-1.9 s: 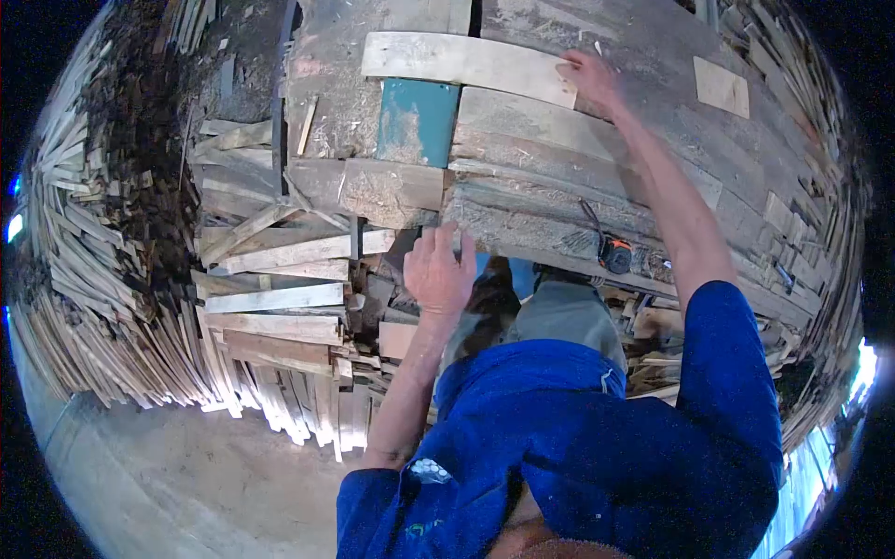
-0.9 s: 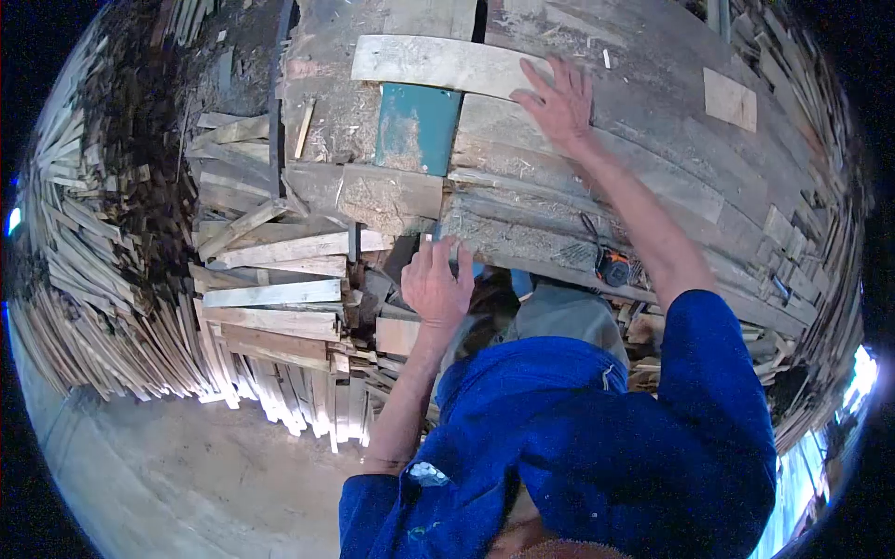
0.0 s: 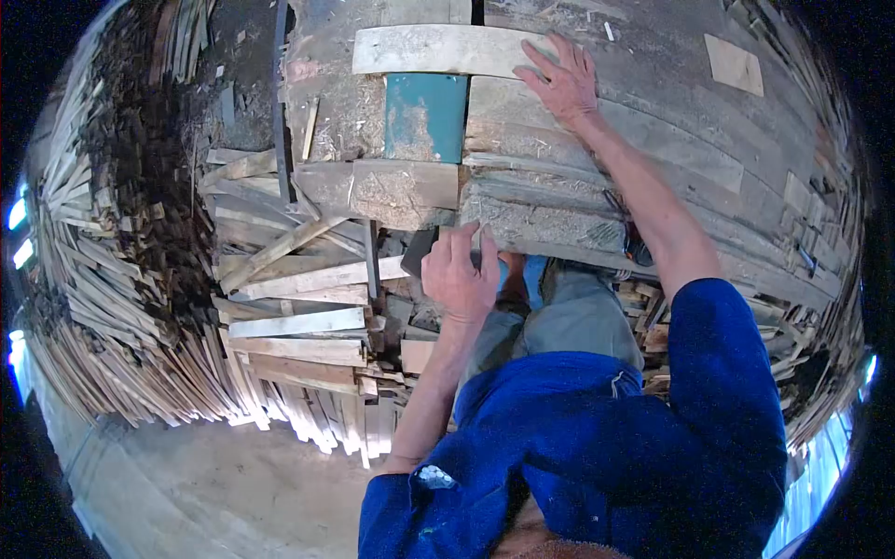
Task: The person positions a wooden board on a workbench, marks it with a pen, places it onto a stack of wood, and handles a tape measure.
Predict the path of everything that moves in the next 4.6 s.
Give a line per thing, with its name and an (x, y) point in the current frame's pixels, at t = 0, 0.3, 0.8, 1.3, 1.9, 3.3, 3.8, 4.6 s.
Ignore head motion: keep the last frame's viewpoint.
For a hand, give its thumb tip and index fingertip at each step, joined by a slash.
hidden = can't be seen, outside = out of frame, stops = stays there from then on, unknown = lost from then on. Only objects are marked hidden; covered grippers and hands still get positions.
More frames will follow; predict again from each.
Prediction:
pale wooden board: (473, 50) (471, 51) (472, 51) (472, 52) (474, 53) (520, 58) (527, 59) (520, 61)
sliding wooden saw table: (629, 109) (624, 107) (623, 109) (624, 111) (628, 112) (630, 115) (627, 111) (635, 92)
left hand: (486, 235)/(475, 225) (481, 236)/(471, 228) (481, 235)/(471, 229) (481, 232)/(472, 228) (480, 234)/(471, 229) (477, 236)/(468, 230) (487, 234)/(475, 230) (417, 50)/(406, 28)
right hand: (520, 73)/(525, 44) (520, 75)/(524, 45) (521, 77)/(526, 48) (519, 78)/(525, 49) (519, 79)/(526, 50) (523, 80)/(531, 51) (530, 75)/(554, 42) (525, 66)/(542, 37)

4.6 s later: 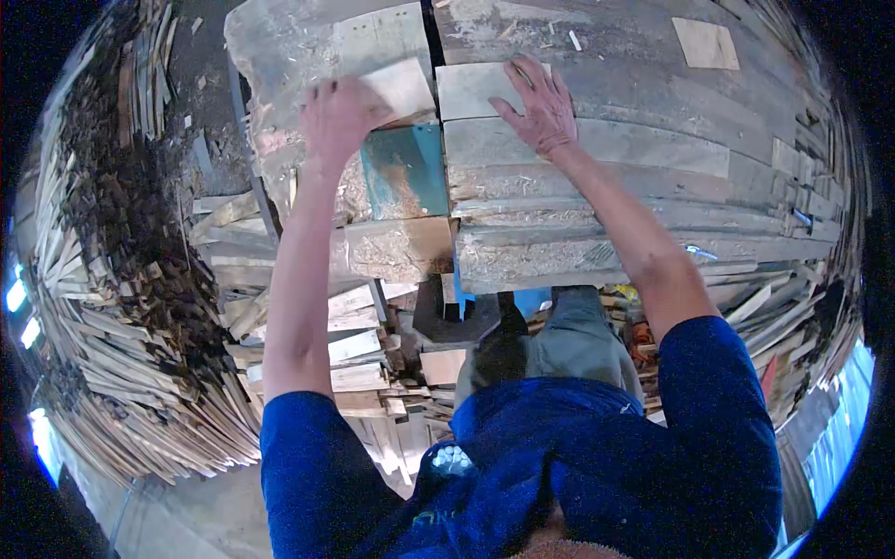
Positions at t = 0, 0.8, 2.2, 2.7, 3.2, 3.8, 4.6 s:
pale wooden board: (489, 91) (493, 84) (493, 84) (493, 84) (493, 84) (505, 84) (644, 235)
short pale wooden offcut: (387, 95) (658, 284) (710, 269) hidden hidden hidden hidden
left hand: (378, 105)/(360, 80) (639, 342)/(635, 331) (683, 296)/(673, 285) (672, 292)/(659, 281) (711, 267)/(702, 251) (539, 91)/(530, 52) (692, 204)/(677, 191)
right hand: (498, 100)/(510, 63) (666, 314)/(658, 305) (703, 279)/(698, 278) (713, 252)/(710, 250) (701, 283)/(697, 278) (752, 256)/(754, 251) (699, 181)/(690, 178)

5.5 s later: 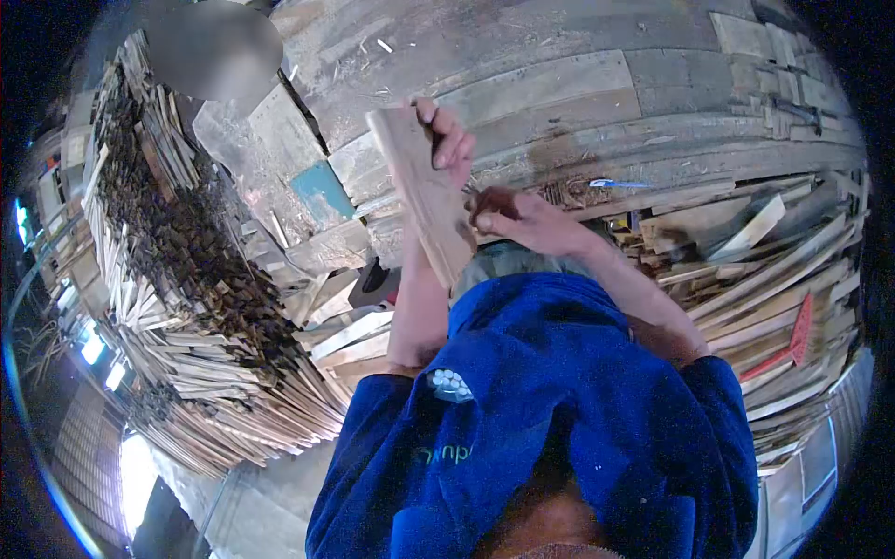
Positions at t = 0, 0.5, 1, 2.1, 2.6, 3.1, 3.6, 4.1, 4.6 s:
pale wooden board: (422, 193) (435, 174) (503, 179) (711, 44) (750, 30) stops
left hand: (396, 110)/(423, 116) (325, 131)/(392, 92) (453, 155)/(465, 136) (651, 48)/(616, 22) (606, 88)/(590, 80) (602, 80)/(586, 72) (567, 77)/(561, 73) stops
right hand: (482, 219)/(477, 210) (503, 182)/(502, 182) (543, 194)/(551, 151) (714, 69)/(714, 66) (737, 28)/(758, 34) (728, 34)/(731, 7) (728, 30)/(731, 8) (729, 34)/(730, 10) (734, 40)/(748, 20)

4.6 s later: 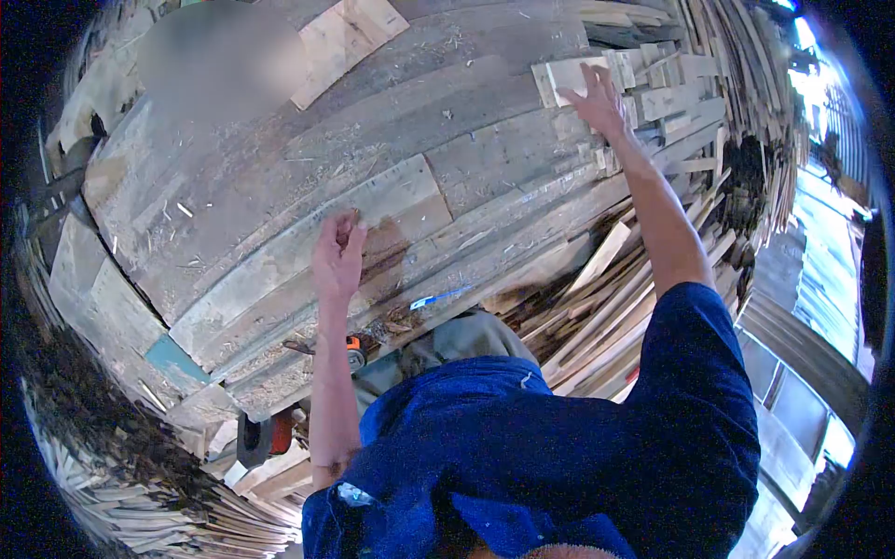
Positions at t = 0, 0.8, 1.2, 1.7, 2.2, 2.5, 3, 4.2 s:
orange and black tape measure: (355, 352) (355, 352) (355, 352) (355, 352) (355, 352) (355, 352) (355, 352) (395, 353)
left hand: (361, 224)/(354, 216) (365, 222)/(354, 211) (363, 221)/(354, 212) (354, 230)/(347, 218) (263, 344)/(261, 338) (312, 353)/(309, 348) (300, 354)/(285, 341) (413, 362)/(371, 346)
right hand: (557, 92)/(577, 61) (556, 93)/(581, 77) (556, 94)/(582, 76) (554, 92)/(576, 71) (443, 241)/(444, 219) (388, 340)/(395, 320) (388, 337)/(395, 323) (443, 330)/(450, 316)

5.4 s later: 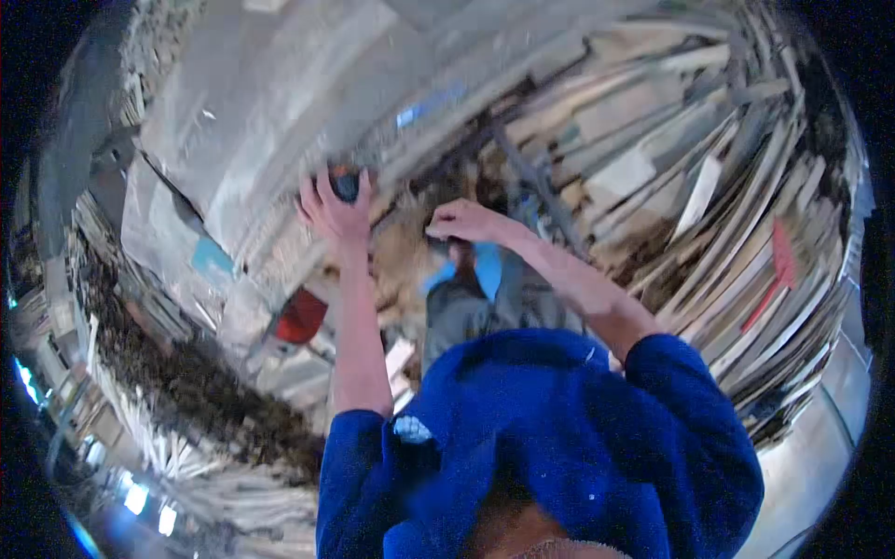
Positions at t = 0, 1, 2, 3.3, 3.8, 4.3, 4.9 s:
orange and black tape measure: (344, 183) (341, 189) (320, 197) (306, 190) stops
small bunch of nails: hidden hidden (368, 146) (314, 172) (433, 178) (413, 168) (368, 150)
left hand: (370, 178)/(325, 166) (359, 180)/(321, 169) (345, 195)/(299, 172) unknown
right hand: (433, 232)/(441, 233) (461, 226)/(465, 229) (358, 136)/(366, 140) (307, 153)/(311, 151) (442, 159)/(444, 157) (467, 141)/(457, 135) (365, 140)/(379, 133)

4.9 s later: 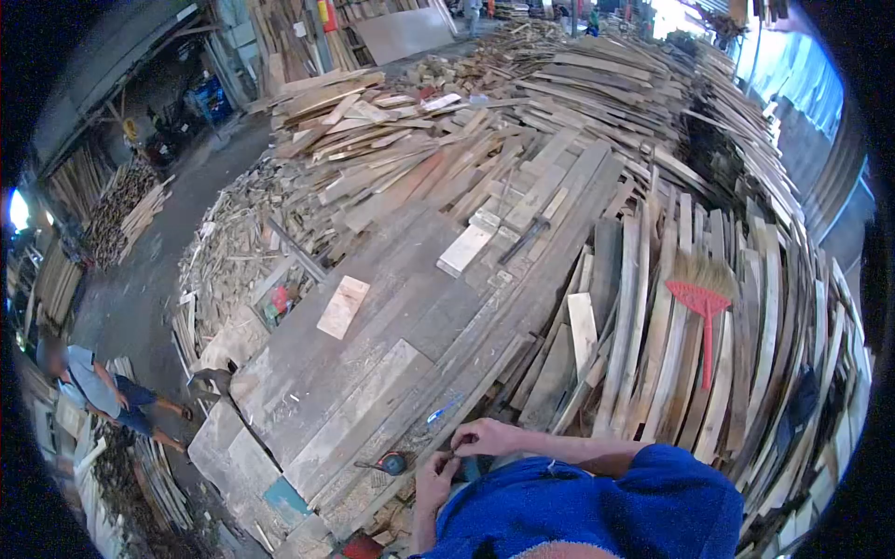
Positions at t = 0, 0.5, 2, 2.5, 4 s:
small bunch of nails: (456, 453) (463, 454) (465, 467) stops
left hand: (457, 459)/(454, 458) (467, 462)/(463, 458) (468, 474)/(460, 470) (473, 478)/(464, 475) (477, 475)/(466, 475)
right hand: (459, 452)/(458, 447) (465, 451)/(467, 449) (466, 466)/(472, 458) (472, 468)/(475, 460) (474, 468)/(477, 460)

